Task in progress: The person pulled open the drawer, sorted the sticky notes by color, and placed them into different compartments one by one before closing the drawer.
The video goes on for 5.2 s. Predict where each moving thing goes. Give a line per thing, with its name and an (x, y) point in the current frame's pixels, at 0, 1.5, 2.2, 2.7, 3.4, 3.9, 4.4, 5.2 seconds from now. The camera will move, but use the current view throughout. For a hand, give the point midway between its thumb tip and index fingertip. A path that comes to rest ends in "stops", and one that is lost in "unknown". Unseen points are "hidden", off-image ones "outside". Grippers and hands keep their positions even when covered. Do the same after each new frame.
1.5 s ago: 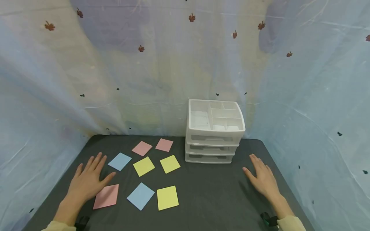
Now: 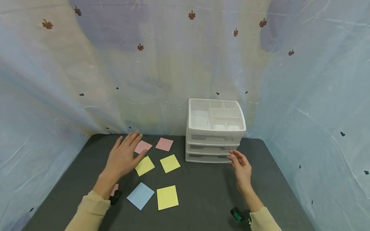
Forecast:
clear plastic drawer: (214, 137) (214, 137) (214, 138) (215, 138) (215, 143) (216, 146) (217, 151) (218, 156)
left hand: (141, 144) (189, 120) (194, 118) stops
right hand: (231, 153) (215, 142) (214, 140) (214, 141) (214, 146) (215, 151) (216, 159) (218, 166)

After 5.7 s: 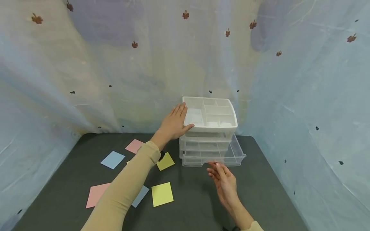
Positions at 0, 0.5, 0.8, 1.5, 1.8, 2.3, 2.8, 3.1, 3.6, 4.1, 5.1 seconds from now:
right hand: (212, 163) (216, 168) (224, 167) (240, 139) (240, 128) (233, 120) (231, 117) stops

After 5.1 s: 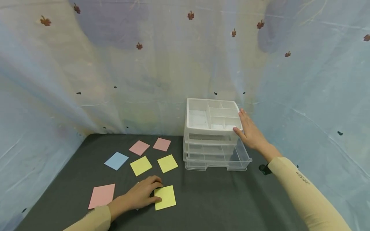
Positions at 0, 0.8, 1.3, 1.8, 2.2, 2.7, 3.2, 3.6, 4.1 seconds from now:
yellow sticky note: (165, 198) (165, 198) (165, 198) (165, 199) (165, 196) (167, 185) (169, 170) (170, 157) (180, 149)
left hand: (160, 195) (160, 196) (160, 195) (161, 191) (160, 188) (159, 178) (159, 164) (159, 152) (170, 143)

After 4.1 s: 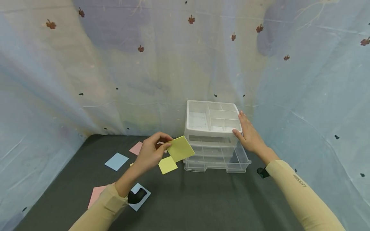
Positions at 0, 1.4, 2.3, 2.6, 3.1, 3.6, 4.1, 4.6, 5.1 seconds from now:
yellow sticky note: (180, 149) (228, 150) (235, 158) (234, 158) (233, 157) stops
left hand: (170, 143) (222, 142) (230, 150) (230, 149) (227, 152) (225, 154) (225, 154) (227, 149) (224, 146)

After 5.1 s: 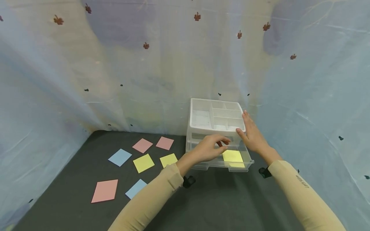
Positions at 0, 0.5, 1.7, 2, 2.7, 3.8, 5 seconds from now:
left hand: (227, 145) (210, 142) (164, 142) (163, 149) (164, 161) (164, 161) (163, 157)

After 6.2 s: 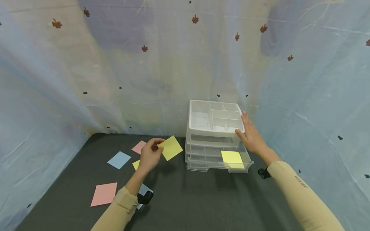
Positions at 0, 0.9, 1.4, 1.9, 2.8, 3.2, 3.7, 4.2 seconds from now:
yellow sticky note: (170, 148) (178, 135) (193, 136) (208, 142) (220, 154) (219, 155) (217, 156) (216, 158)
left hand: (160, 144) (168, 133) (183, 132) (199, 136) (214, 148) (214, 150) (211, 152) (210, 154)

